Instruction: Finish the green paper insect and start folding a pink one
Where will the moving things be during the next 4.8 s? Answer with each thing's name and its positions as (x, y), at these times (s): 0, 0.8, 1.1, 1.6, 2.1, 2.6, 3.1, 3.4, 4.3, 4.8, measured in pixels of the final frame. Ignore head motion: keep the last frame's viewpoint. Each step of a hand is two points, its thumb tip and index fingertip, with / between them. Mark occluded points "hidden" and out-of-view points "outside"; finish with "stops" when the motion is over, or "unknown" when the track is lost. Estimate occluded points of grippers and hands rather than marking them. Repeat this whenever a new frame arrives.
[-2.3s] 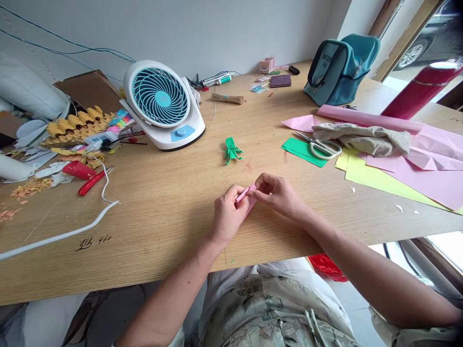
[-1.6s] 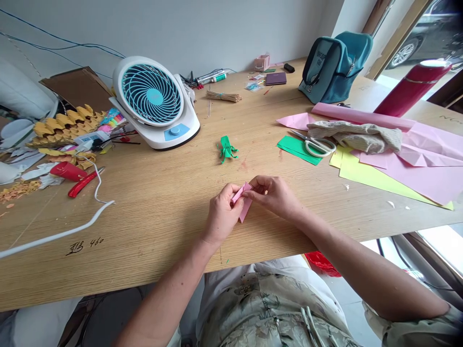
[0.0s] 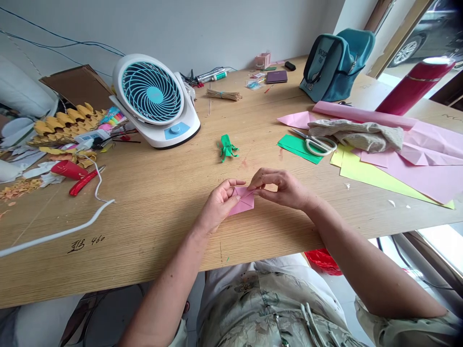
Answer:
left hand: (247, 196)/(246, 183) (248, 199)/(245, 185) (248, 196)/(245, 186) (248, 195)/(242, 202) (251, 198)/(245, 203) (249, 189)/(241, 198) (246, 188)/(237, 198) (245, 189)/(237, 198) (243, 189)/(239, 197) (238, 182)/(241, 192)
right hand: (255, 192)/(247, 194) (248, 192)/(248, 190) (245, 193)/(250, 192) (245, 193)/(251, 194) (249, 182)/(256, 194) (245, 194)/(252, 193) (245, 196)/(251, 193) stops

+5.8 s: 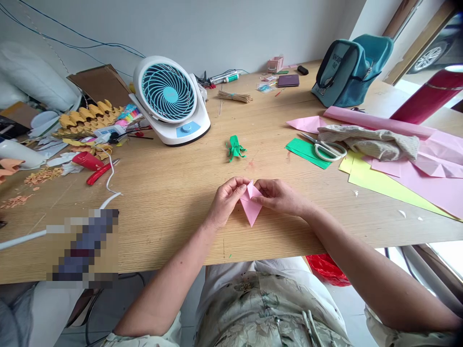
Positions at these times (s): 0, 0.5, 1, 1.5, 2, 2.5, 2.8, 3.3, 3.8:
small folded pink paper: (251, 203) (255, 204) (258, 201) (266, 201) (267, 202) (265, 199) (254, 195) (251, 198) (249, 198)
left hand: (250, 186)/(250, 185) (251, 188)/(254, 185) (252, 191)/(254, 184) (251, 191)/(256, 189) (252, 193)/(254, 195) (252, 193)/(253, 185) (256, 194)/(252, 185) (251, 192)/(250, 197) (247, 195)/(248, 200)
right hand: (252, 199)/(257, 200) (251, 197)/(258, 202) (252, 195)/(255, 197) (255, 194)/(258, 196) (256, 196)/(257, 198) (255, 193)/(257, 195) (254, 190)/(258, 189) (254, 187)/(255, 182) (257, 190)/(257, 190)

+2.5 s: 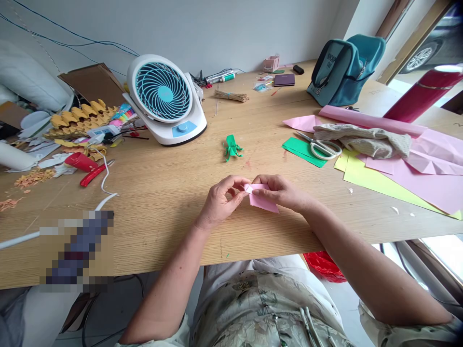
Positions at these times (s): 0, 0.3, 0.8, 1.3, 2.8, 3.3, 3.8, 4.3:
small folded pink paper: (262, 199) (251, 194) (248, 198) (246, 197) (247, 211) (250, 215) (251, 214) (249, 211)
left hand: (249, 192)/(249, 185) (252, 193)/(249, 184) (248, 192)/(247, 196) (243, 194)/(245, 199) (243, 207)/(248, 204) (245, 209)/(248, 214) stops
right hand: (252, 192)/(254, 195) (250, 189)/(255, 188) (251, 187)/(251, 181) (254, 189)/(253, 190) (260, 206)/(257, 209) (261, 206)/(259, 211) stops

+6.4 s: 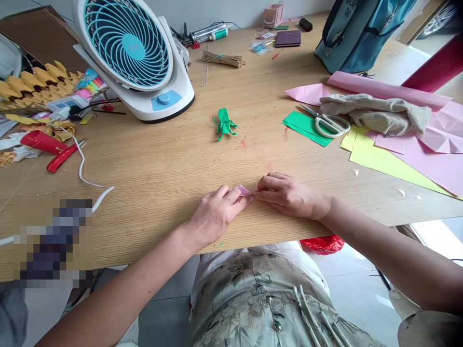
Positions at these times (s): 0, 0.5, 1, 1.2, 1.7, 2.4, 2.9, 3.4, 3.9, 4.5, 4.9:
small folded pink paper: (244, 193) (251, 194) (243, 194) (244, 194) (240, 195) (245, 179) (247, 180) (245, 176) (245, 180) (242, 173) (248, 175)
left hand: (236, 203)/(249, 198) (243, 205)/(252, 200) (240, 210)/(255, 195) (239, 210)/(255, 197) (248, 198)/(242, 185) (253, 173)/(249, 158) (255, 173)/(257, 166) (254, 177)/(259, 174) (253, 171)/(257, 164) (253, 170)/(254, 170) (249, 168)/(252, 171)
right hand: (264, 199)/(254, 200) (265, 193)/(258, 198) (265, 191)/(257, 195) (264, 192)/(257, 195) (256, 198)/(253, 195) (251, 170)/(251, 163) (253, 171)/(252, 167) (253, 171)/(256, 172) (254, 168)/(255, 162) (253, 171)/(255, 168) (253, 169)/(257, 166)

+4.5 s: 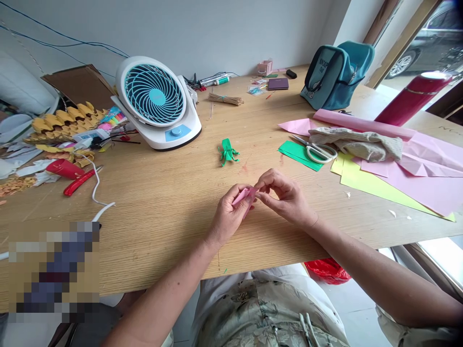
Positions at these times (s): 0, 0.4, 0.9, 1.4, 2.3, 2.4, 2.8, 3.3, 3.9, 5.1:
small folded pink paper: (245, 197) (250, 198) (246, 203) (254, 204) (258, 205) (257, 205) (258, 205) (258, 205) (253, 197) (250, 196)
left hand: (255, 194)/(255, 194) (251, 193)/(254, 194) (251, 191)/(248, 188) (247, 194)/(250, 190) (252, 199)/(252, 196) (250, 199)/(252, 197) (251, 199)/(252, 198) (251, 199)/(251, 197) (252, 201)/(255, 192) (243, 197)/(250, 197)

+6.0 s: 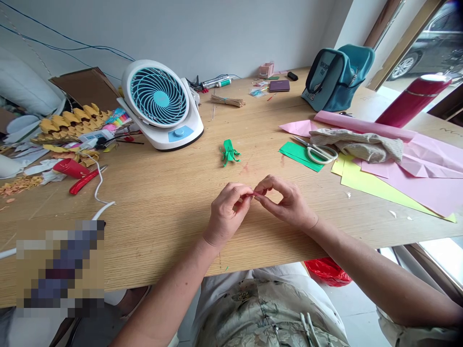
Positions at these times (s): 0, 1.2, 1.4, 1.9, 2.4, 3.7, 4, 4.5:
small folded pink paper: (249, 195) (251, 191) (253, 193) (252, 194) (251, 196) (254, 185) stops
left hand: (249, 198)/(254, 195) (250, 197)/(255, 199) (251, 197)/(255, 197) (249, 195)/(254, 195) (247, 195)/(249, 198) (262, 205)/(252, 196) stops
right hand: (258, 197)/(257, 196) (257, 200)/(255, 197) (259, 201)/(254, 200) (256, 199)/(257, 197) (255, 199)/(255, 197) (262, 192)/(256, 193) stops

